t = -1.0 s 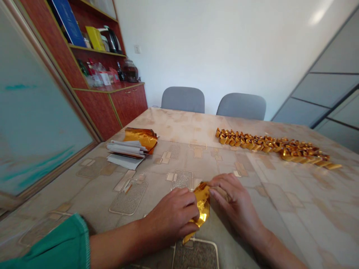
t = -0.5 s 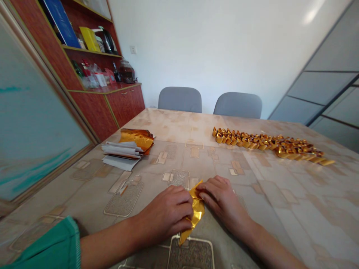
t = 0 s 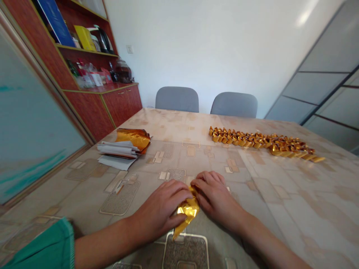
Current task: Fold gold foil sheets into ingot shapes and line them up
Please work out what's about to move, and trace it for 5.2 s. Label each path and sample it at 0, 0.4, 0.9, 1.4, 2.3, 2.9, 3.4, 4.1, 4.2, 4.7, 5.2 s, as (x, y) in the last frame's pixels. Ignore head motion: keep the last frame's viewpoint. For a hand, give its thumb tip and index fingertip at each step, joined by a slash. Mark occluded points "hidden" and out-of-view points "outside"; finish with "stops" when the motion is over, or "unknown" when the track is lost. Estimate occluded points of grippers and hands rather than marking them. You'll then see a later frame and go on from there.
gold foil sheet: (188, 209) (190, 207) (195, 203) (191, 209) (191, 200) (194, 201) (191, 201) (187, 205) (186, 205) (195, 199) (196, 190)
left hand: (187, 214)/(194, 202) (186, 212)/(196, 190) (185, 205)/(186, 207) (187, 214)/(186, 215) (183, 205)/(181, 209) (183, 212)/(193, 205) (188, 203)/(187, 197) (185, 207)/(184, 208) (186, 210)/(187, 202) (188, 199)/(186, 209) (194, 190)/(190, 199)
right hand: (197, 193)/(192, 192) (203, 195)/(197, 197) (203, 201)/(207, 211) (198, 214)/(199, 218) (197, 197)/(198, 201) (200, 196)/(199, 197) (198, 196)/(199, 198) (191, 205)/(193, 212) (193, 202)/(195, 211) (204, 191)/(205, 199) (201, 195)/(195, 191)

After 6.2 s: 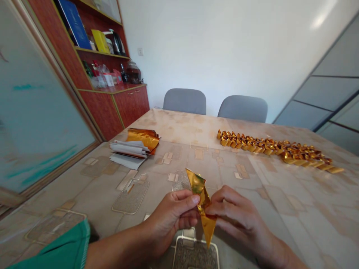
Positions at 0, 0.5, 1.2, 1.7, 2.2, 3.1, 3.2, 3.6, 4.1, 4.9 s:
gold foil sheet: (204, 205) (201, 198) (204, 199) (203, 198) (202, 197) (199, 196) (199, 197) (200, 197) (201, 199) (201, 196)
left hand: (203, 198)/(200, 203) (208, 204)/(205, 205) (208, 204)/(208, 208) (208, 204)/(206, 208) (207, 206)/(208, 206) (206, 204)/(204, 200) (207, 206)/(205, 203) (210, 208)/(207, 206) (210, 208)/(205, 205) (209, 205)/(203, 195)
right hand: (210, 221)/(202, 217) (210, 207)/(213, 215) (209, 206)/(217, 215) (207, 210)/(214, 217) (207, 210)/(212, 205) (211, 205)/(215, 213) (210, 206)/(215, 215) (206, 206)/(216, 214) (204, 208)/(216, 216) (203, 210)/(208, 221)

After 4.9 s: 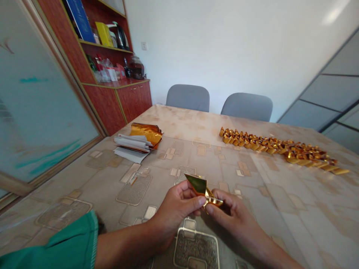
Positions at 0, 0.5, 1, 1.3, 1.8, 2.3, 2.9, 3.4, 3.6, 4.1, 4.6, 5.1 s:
gold foil sheet: (203, 191) (203, 192) (201, 194) (204, 192) (211, 204) (206, 202) (204, 203) (205, 192) (207, 193) (208, 197) (208, 196) (207, 202)
left hand: (211, 200)/(205, 190) (211, 199)/(203, 190) (209, 201)/(197, 191) (209, 196)/(199, 199) (209, 202)/(208, 209) (205, 191)/(199, 195) (203, 192)/(197, 194) (208, 195)/(196, 197) (209, 198)/(198, 200) (211, 202)/(201, 203) (211, 198)/(200, 199) (215, 204)/(204, 205)
right hand: (205, 204)/(209, 215) (211, 199)/(216, 214) (211, 213)/(202, 215) (212, 209)/(207, 209) (214, 199)/(213, 199) (220, 195)/(211, 181) (210, 218)/(201, 213) (210, 197)/(211, 203) (210, 196)/(213, 194) (210, 200)/(215, 175) (214, 197)/(213, 199) (208, 200)/(208, 199)

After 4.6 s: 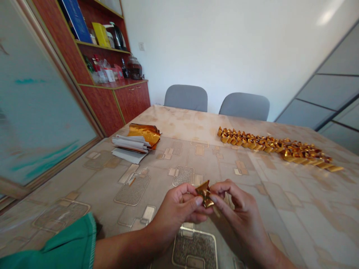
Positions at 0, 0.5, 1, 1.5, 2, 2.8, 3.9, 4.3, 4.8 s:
gold foil sheet: (205, 195) (205, 201) (200, 188) (201, 190) (203, 190) (203, 195) (212, 200) (208, 198) (207, 199)
left hand: (209, 197)/(198, 198) (212, 203)/(202, 204) (202, 190)/(194, 190) (204, 193)/(198, 195) (205, 193)/(202, 193) (210, 199)/(203, 201) (216, 217)/(205, 217) (209, 198)/(199, 202) (210, 201)/(200, 207)
right hand: (212, 196)/(210, 198) (206, 199)/(205, 198) (212, 194)/(213, 195) (206, 199)/(208, 201) (205, 201)/(208, 208) (207, 198)/(208, 203) (213, 192)/(218, 200) (213, 197)/(210, 202) (209, 202)/(209, 204)

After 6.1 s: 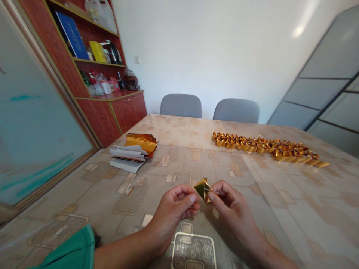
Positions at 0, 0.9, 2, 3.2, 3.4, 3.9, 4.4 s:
gold foil sheet: (204, 191) (205, 194) (209, 217) (208, 224) (208, 223) (207, 226) (205, 219)
left hand: (200, 195)/(195, 197) (200, 198)/(195, 198) (205, 214)/(201, 213) (205, 215)/(206, 212) (204, 213)/(206, 215) (204, 215)/(209, 214) (204, 213)/(205, 206)
right hand: (208, 191)/(210, 201) (202, 203)/(208, 207) (212, 209)/(205, 210) (212, 211)/(209, 214) (211, 212)/(209, 216) (211, 201)/(213, 219) (209, 204)/(207, 213)

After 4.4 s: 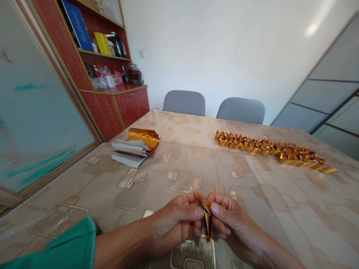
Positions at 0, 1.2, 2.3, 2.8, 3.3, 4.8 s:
gold foil sheet: (207, 220) (203, 215) (201, 214) (201, 211) (203, 199) (202, 215)
left hand: (206, 214)/(207, 206) (209, 211)/(198, 203) (205, 203)/(197, 202) (202, 208)/(198, 201) (204, 209)/(200, 188) (203, 209)/(202, 204)
right hand: (211, 205)/(209, 213) (207, 202)/(209, 215) (208, 202)/(210, 218) (209, 201)/(211, 215) (212, 211)/(208, 206) (210, 213)/(202, 215)

